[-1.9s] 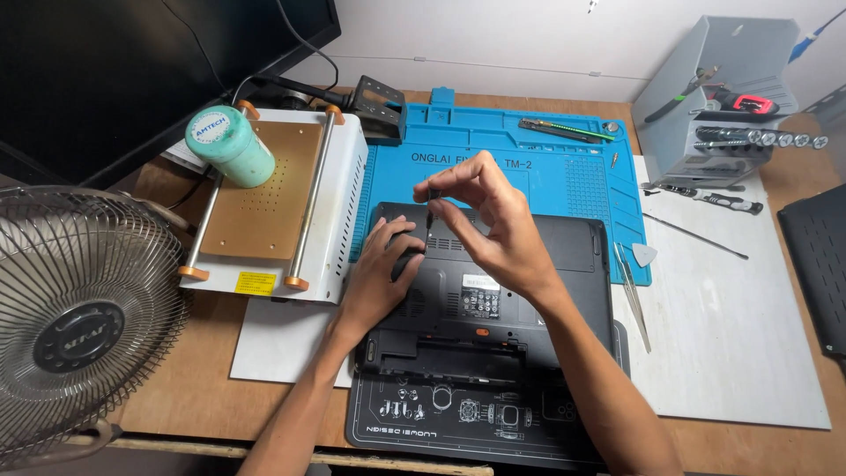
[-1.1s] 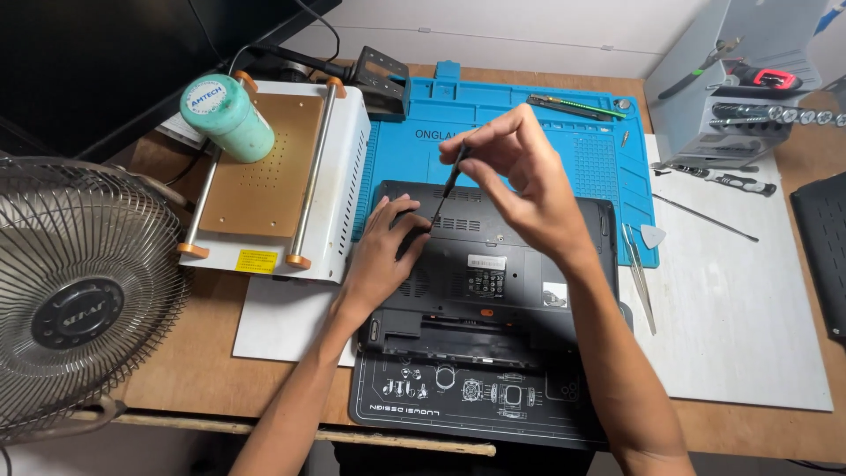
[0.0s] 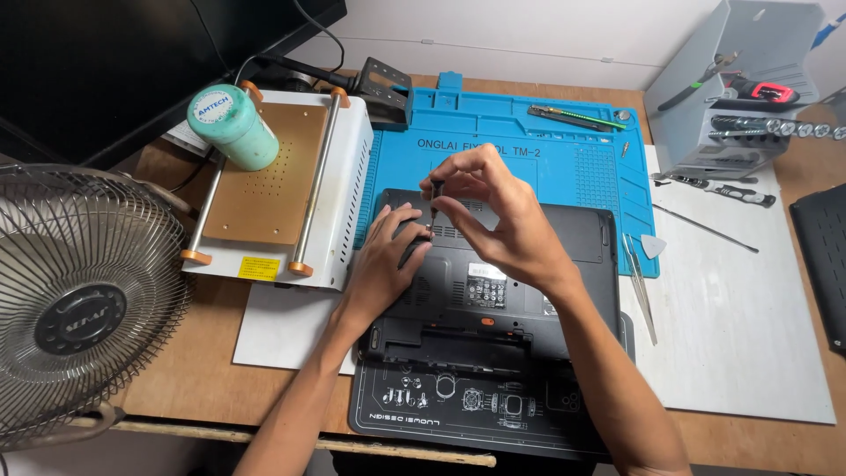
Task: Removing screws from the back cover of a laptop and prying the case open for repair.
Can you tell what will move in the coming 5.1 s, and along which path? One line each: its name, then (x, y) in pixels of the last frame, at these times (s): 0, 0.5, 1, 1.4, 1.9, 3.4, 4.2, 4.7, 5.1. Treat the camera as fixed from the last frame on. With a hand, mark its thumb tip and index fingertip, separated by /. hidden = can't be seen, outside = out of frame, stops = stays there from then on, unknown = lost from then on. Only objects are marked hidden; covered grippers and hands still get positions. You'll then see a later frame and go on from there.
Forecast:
black screwdriver with blue cap: (435, 201) (435, 201) (567, 171) (795, 136) (832, 153) (740, 135) (769, 136) (831, 178) (664, 283)
silver tweezers: (640, 286) (640, 286) (640, 286) (640, 286) (640, 286) (640, 286) (640, 286) (640, 286) (643, 262)
left hand: (431, 245)/(429, 238) (433, 246)/(427, 242) (430, 246)/(425, 243) (444, 213)/(442, 213) (472, 142)/(469, 141) (471, 121)/(467, 127) (443, 133)/(461, 117) (450, 128)/(468, 117) (459, 126)/(473, 120)
right hand: (440, 203)/(440, 176) (445, 205)/(439, 169) (570, 161)/(566, 142) (772, 129)/(763, 109) (802, 143)/(795, 130) (714, 132)/(713, 118) (741, 128)/(738, 113) (836, 128)/(807, 117) (648, 290)/(659, 277)

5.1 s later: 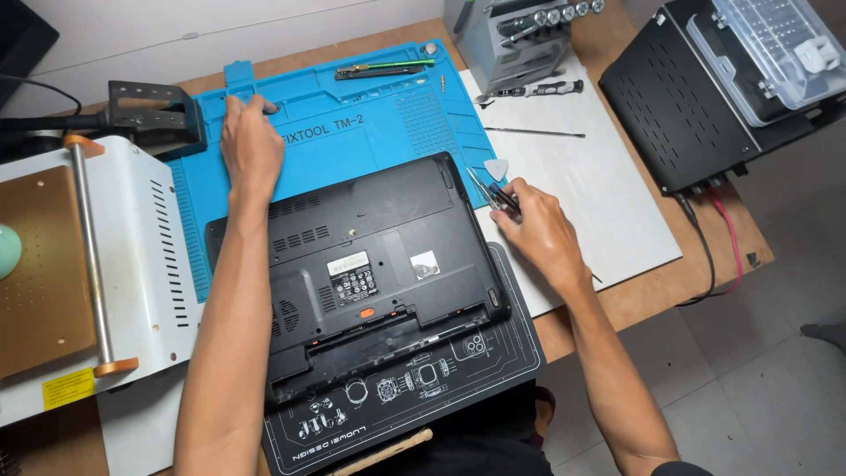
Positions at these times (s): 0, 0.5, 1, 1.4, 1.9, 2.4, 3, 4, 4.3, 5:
black screwdriver with blue cap: (509, 205) (537, 172) (545, 143) (532, 179) (506, 125) (522, 116) (543, 100) (522, 100) (517, 98) (516, 105)
silver tweezers: (485, 193) (510, 158) (511, 177) (509, 171) (484, 121) (495, 145) stops
black and silver precision screwdriver: (539, 90) (539, 90) (539, 90) (539, 90) (539, 90) (539, 90) (517, 97) (524, 124) (522, 129) (504, 120)
right hand: (498, 217)/(503, 201) (517, 181)/(523, 171) (533, 145)/(535, 140) (505, 193)/(517, 176) (488, 133)/(488, 128) (507, 119)/(506, 113) (539, 104)/(536, 90) (532, 106)/(515, 93) (521, 104)/(513, 93) (513, 119)/(518, 113)

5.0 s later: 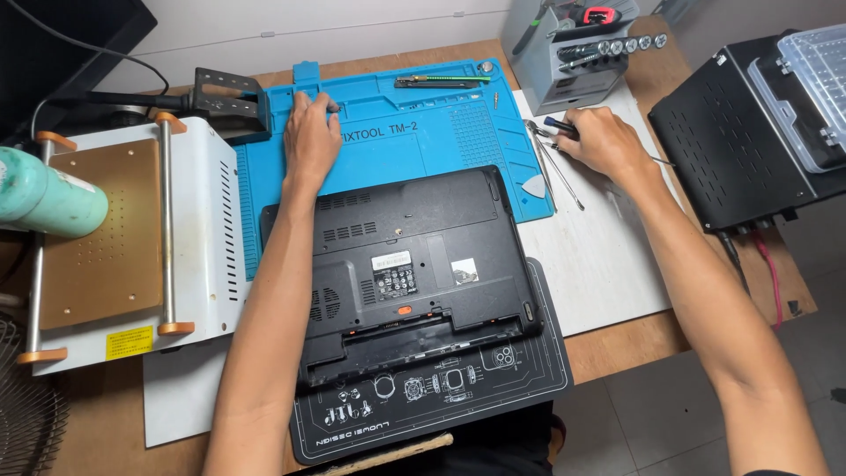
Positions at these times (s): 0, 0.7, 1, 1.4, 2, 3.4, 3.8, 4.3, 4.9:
black screwdriver with blue cap: (568, 130) (588, 170) (610, 155) (577, 180) (561, 145) (656, 154) (664, 155) (590, 193) (558, 179)
silver tweezers: (542, 169) (542, 169) (542, 169) (542, 169) (528, 133) stops
thin metal spudger: (560, 173) (560, 173) (560, 173) (552, 158) (536, 133) stops
black and silver precision screwdriver: (555, 143) (574, 205) (593, 188) (590, 154) hidden (643, 134) (655, 129) (665, 155) (665, 155)
left hand: (331, 116)/(335, 110) (334, 118)/(337, 111) (334, 120)/(337, 113) (334, 120)/(337, 112) (333, 119)/(338, 112) (335, 116)/(338, 108) (335, 116)/(338, 108) (327, 114)/(328, 105) (345, 257)/(323, 233)
right hand: (564, 143)/(569, 138) (563, 192)/(567, 175) (581, 176)/(589, 162) (555, 189)/(562, 179) (542, 156)/(544, 146) (651, 165)/(666, 156) (669, 169)/(689, 147) (566, 196)/(570, 196) (539, 192)/(550, 181)

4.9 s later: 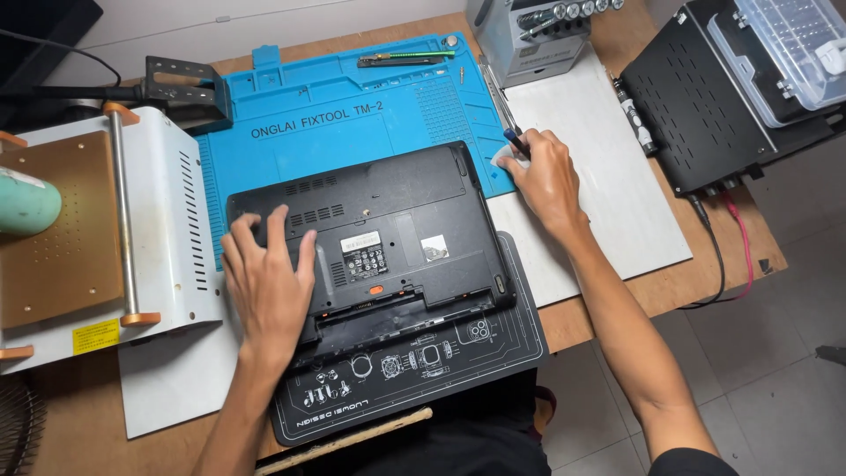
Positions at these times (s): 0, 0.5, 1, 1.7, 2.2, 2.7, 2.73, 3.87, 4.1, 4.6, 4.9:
black screwdriver with blue cap: (522, 148) (477, 93) (504, 244) (508, 212) (520, 186) (516, 184) (516, 183) (489, 98) (487, 89) (485, 93) (480, 92)
black laptop: (371, 254) (371, 254) (368, 254) (374, 253) (380, 216) (377, 217) (377, 217) (364, 218) stops
white triangular pry pick: (501, 156) (455, 106) stops
left hand: (309, 237)/(285, 215) (310, 271)/(246, 255) (285, 263)/(227, 259) (259, 258)/(235, 273) (260, 213)/(240, 226) (281, 207)/(246, 221) (282, 206)/(247, 221) (465, 101)/(492, 100) (482, 110)/(495, 90) (456, 97)/(476, 81) (465, 101)/(483, 87)
right hand: (504, 162)/(515, 151) (462, 101)/(458, 95) (479, 246)/(488, 235) (480, 211)/(496, 231) (504, 180)/(513, 209) (498, 178)/(510, 208) (497, 180)/(510, 208) (486, 87)/(483, 79) (495, 65)/(493, 67) (493, 67)/(488, 76) (484, 70)/(482, 76)

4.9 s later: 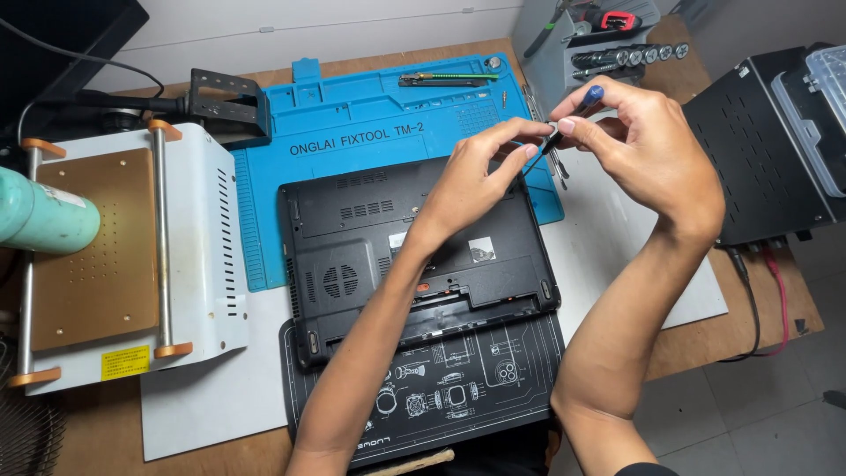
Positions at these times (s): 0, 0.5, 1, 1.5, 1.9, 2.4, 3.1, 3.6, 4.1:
black screwdriver with blue cap: (551, 140) (554, 143) (572, 148) (557, 156) (548, 156) (543, 155) (541, 146) stops
left hand: (534, 148)/(554, 134) (538, 152)/(556, 140) (554, 160)/(563, 164) (577, 177)/(549, 150) (570, 178)/(529, 168) (566, 182)/(534, 164) (549, 164)/(539, 157) (549, 166)/(516, 167) (554, 174)/(522, 173)
right hand: (561, 120)/(557, 125) (560, 124)/(556, 132) (567, 154)/(575, 141) (559, 147)/(548, 134) (552, 157)/(552, 148) (552, 150)/(536, 141) (536, 164)/(532, 150) (533, 155)/(530, 144) (531, 152)/(526, 149)

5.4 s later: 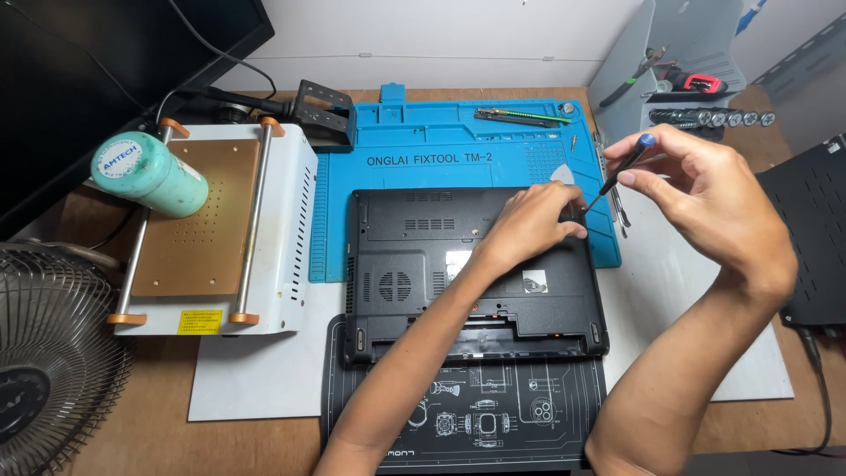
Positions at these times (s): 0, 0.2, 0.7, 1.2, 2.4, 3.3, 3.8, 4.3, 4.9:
black screwdriver with blue cap: (612, 181) (622, 172) (626, 161) (662, 150) (652, 148) (625, 145) (597, 152) (602, 129) (585, 158)
left hand: (585, 235)/(580, 214) (576, 230)/(576, 215) (569, 216)/(573, 219) (584, 206)/(595, 205) (570, 204)/(558, 211) (540, 192)/(532, 193) (512, 199)/(504, 200) (499, 185)/(488, 181) (484, 198)/(476, 201)
right hand: (622, 174)/(605, 159) (640, 160)/(636, 140) (649, 149)/(655, 127) (691, 122)/(710, 109) (678, 118)/(706, 108) (651, 125)/(676, 113) (621, 135)/(628, 124) (642, 105)/(638, 98) (609, 146)/(619, 134)

